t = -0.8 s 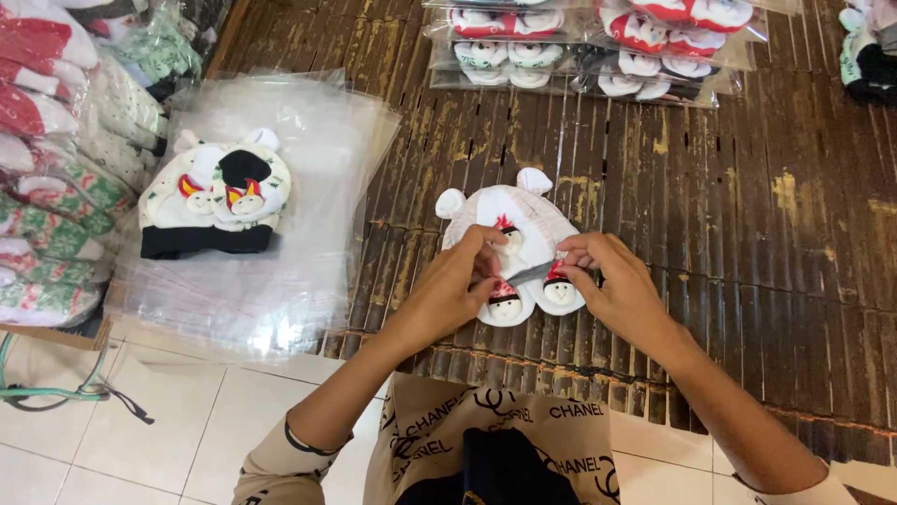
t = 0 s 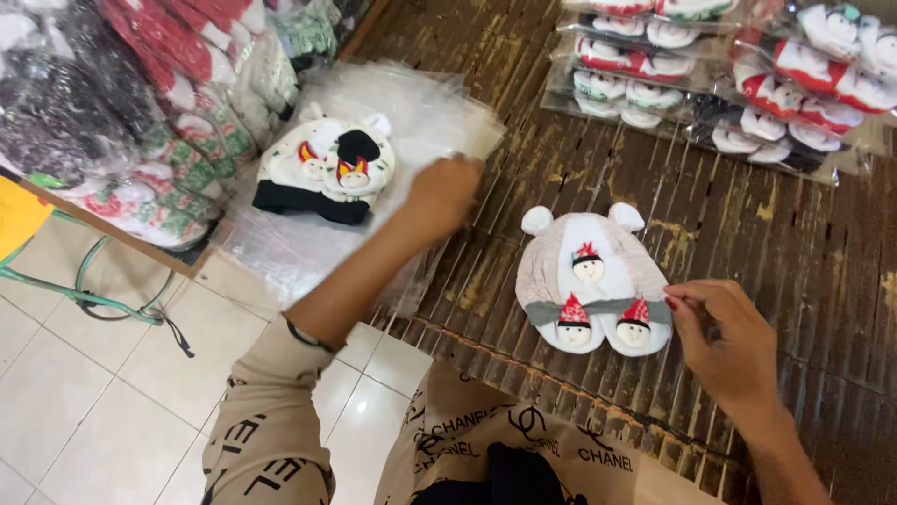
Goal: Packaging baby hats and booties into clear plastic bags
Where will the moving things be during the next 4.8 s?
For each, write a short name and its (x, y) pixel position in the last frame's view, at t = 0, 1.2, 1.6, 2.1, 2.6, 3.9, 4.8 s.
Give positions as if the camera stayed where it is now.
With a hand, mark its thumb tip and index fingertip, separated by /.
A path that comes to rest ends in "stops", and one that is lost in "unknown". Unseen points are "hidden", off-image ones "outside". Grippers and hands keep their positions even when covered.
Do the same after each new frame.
pink and white baby hat with booties: (591, 281) (591, 281) (591, 281) (591, 281) (605, 287) (707, 347) (829, 364)
clear plastic bag: hidden (395, 230) (421, 230) (563, 195) (600, 197) (623, 243) (607, 239)
left hand: (463, 202)/(467, 185) (411, 154)/(404, 129) (425, 163)/(422, 143) (542, 286)/(545, 221) (557, 248)/(571, 231) (693, 351)/(691, 338) (643, 319)/(658, 309)
right hand: (675, 307)/(672, 288) (418, 206)/(416, 203) (459, 178)/(457, 175) (644, 167)/(641, 181) (638, 284)/(649, 282) (684, 413)/(717, 367) (834, 442)/(880, 404)

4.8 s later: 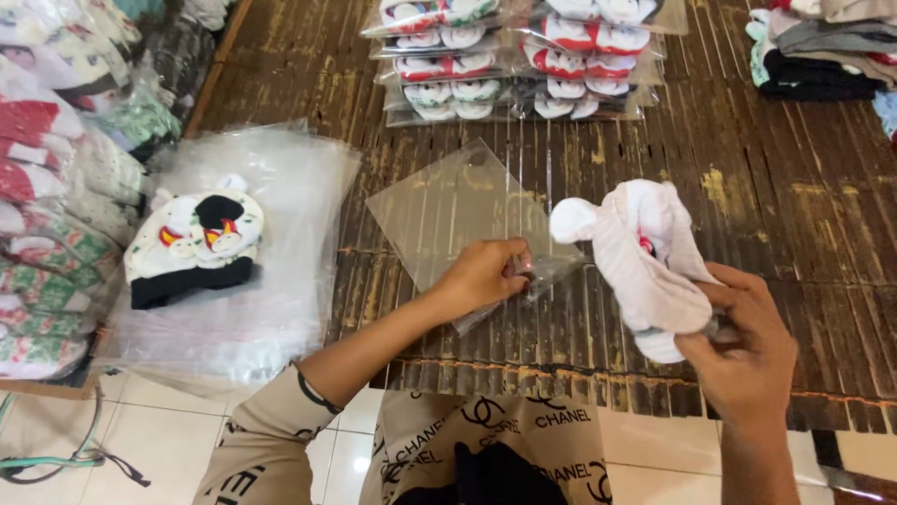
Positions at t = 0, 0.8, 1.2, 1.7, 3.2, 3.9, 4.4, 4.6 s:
pink and white baby hat with booties: (648, 267) (537, 290) (527, 282) (497, 262) (496, 269) (490, 253) (483, 215) (486, 217)
clear plastic bag: (462, 224) (438, 207) (431, 205) (438, 217) (485, 245) (486, 251) (484, 233) (493, 240)
left hand: (517, 282)/(525, 269) (497, 251)/(521, 233) (499, 248)/(517, 232) (518, 285)/(546, 252) (486, 337)/(499, 292) (498, 309)/(514, 271) (502, 321)/(521, 283) (476, 359)/(487, 304)
right hand: (674, 329)/(690, 285) (573, 335)/(564, 301) (555, 326)/(546, 296) (534, 309)/(531, 289) (543, 345)/(549, 286) (505, 352)/(504, 316) (470, 316)/(474, 264) (524, 380)/(520, 346)

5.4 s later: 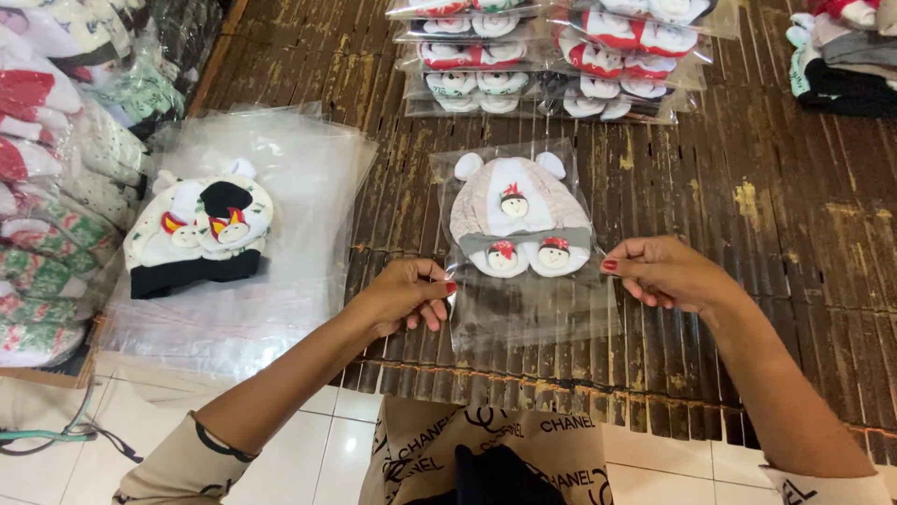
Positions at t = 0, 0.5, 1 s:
clear plastic bag: (521, 241) (520, 214) (502, 225)
left hand: (452, 286)/(449, 284) (443, 251)/(446, 251) (428, 281)/(434, 272)
right hand: (612, 265)/(613, 272) (620, 236)/(612, 239) (601, 273)/(590, 275)

